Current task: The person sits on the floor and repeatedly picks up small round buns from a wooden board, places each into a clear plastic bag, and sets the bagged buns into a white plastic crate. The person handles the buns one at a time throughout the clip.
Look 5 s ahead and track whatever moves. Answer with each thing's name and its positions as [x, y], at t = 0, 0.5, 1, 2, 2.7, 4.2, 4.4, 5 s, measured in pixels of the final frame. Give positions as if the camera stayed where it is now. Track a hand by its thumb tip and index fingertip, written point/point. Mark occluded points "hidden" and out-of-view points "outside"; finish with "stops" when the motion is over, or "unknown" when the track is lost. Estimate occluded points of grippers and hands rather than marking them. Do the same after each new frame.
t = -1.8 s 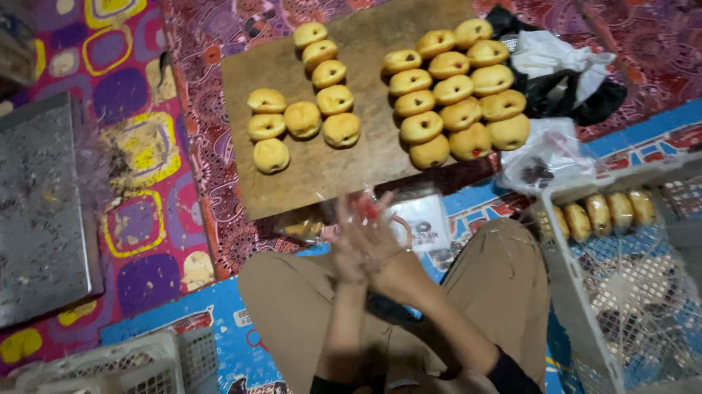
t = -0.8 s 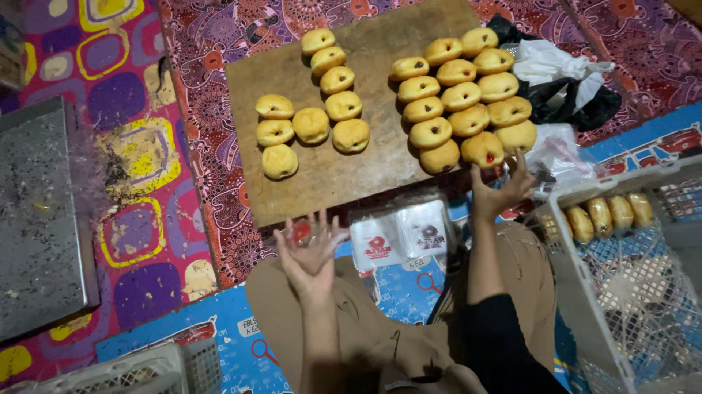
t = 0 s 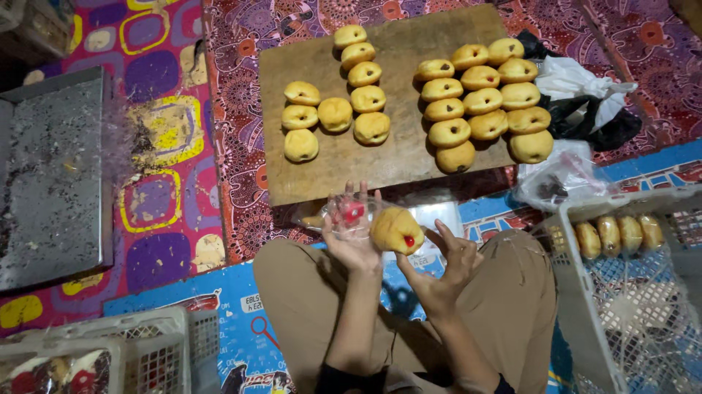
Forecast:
bun with red jam filling: [397, 230] [363, 217] [374, 252] [401, 286] [366, 301] [346, 234] [407, 253] outside
clear plastic bag with red logo: [351, 216] [355, 215] [373, 248] [403, 283] [366, 297] [350, 234] [409, 252] outside
bun wrapped in clear plastic: [313, 220] [313, 220] [313, 220] [313, 220] [313, 220] [348, 228] [410, 247] [684, 295]
left hand: [328, 218]/[336, 194] [344, 220]/[357, 189] [357, 246]/[375, 239] [387, 273]/[395, 269] [349, 262]/[358, 264] [338, 210]/[340, 217] [397, 227]/[395, 224] [524, 257]/[524, 244]
right hand: [398, 258]/[438, 224] [379, 259]/[389, 235] [396, 272]/[385, 254] [480, 237]/[477, 230] [377, 273]/[371, 257] [353, 219]/[369, 216] [409, 245]/[418, 224] [654, 299]/[699, 284]

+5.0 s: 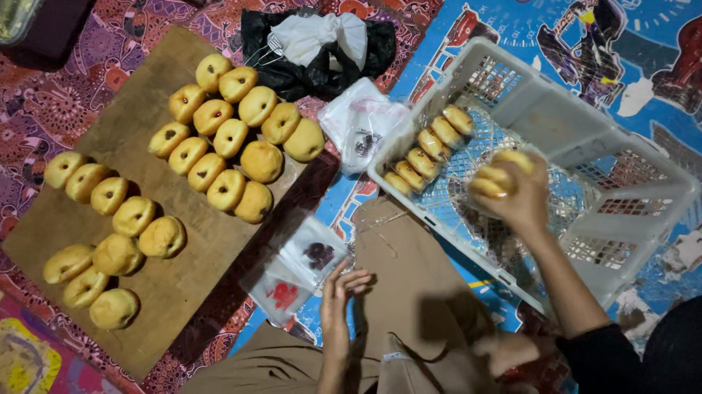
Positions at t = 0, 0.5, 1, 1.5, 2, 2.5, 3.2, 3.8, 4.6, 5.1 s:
bun with red jam filling: [512, 164] [454, 184] [441, 207] stops
clear plastic bag with red logo: [512, 164] [454, 184] [441, 207] stops
bun wrapped in clear plastic: [490, 184] [444, 198] [436, 222] stops
round golden bun: [117, 254] [117, 254] [117, 254] [117, 254] [117, 254] [117, 254] [117, 253] [181, 353] [231, 369] [225, 385]
clear plastic bag with dark logo: hidden hidden hidden [313, 254] [313, 254] [343, 281] outside [171, 378] outside outside
left hand: [340, 285]/[344, 258] [288, 314]/[292, 301] [242, 389]/[243, 374] outside/[229, 381] outside/[247, 383] [327, 292]/[333, 284] outside outside/[153, 364] [189, 386]/[206, 353] outside/[191, 378]
right hand: [477, 201]/[493, 167] [437, 199]/[446, 171] [277, 300]/[266, 288] [270, 282]/[270, 278] [306, 241]/[304, 241] [351, 285]/[334, 275] [116, 294]/[95, 269] outside/[144, 379] outside outside

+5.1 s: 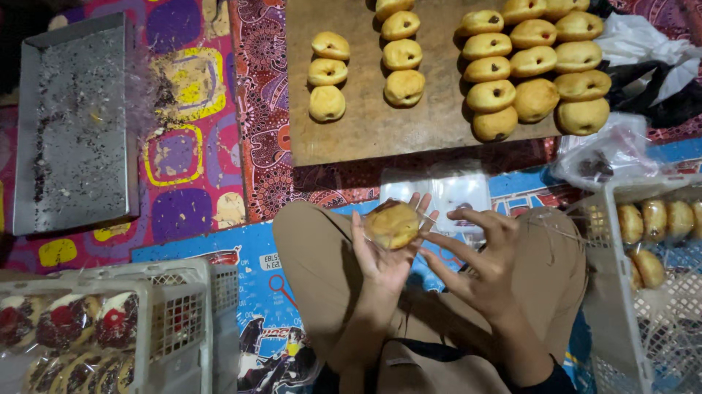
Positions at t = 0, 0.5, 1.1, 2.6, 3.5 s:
round golden bun: [393, 224] [399, 230] [401, 230] [416, 241] [374, 124]
clear plastic bag with dark logo: [393, 222] [399, 228] [402, 228] [417, 240] [305, 234]
left hand: [350, 211]/[398, 195] [359, 220]/[402, 202] [362, 221]/[406, 204] [375, 231]/[419, 208] [279, 240]/[297, 221]
right hand: [428, 251]/[431, 233] [424, 248]/[429, 224] [427, 251]/[428, 230] [433, 270]/[442, 254] [389, 141]/[395, 121]

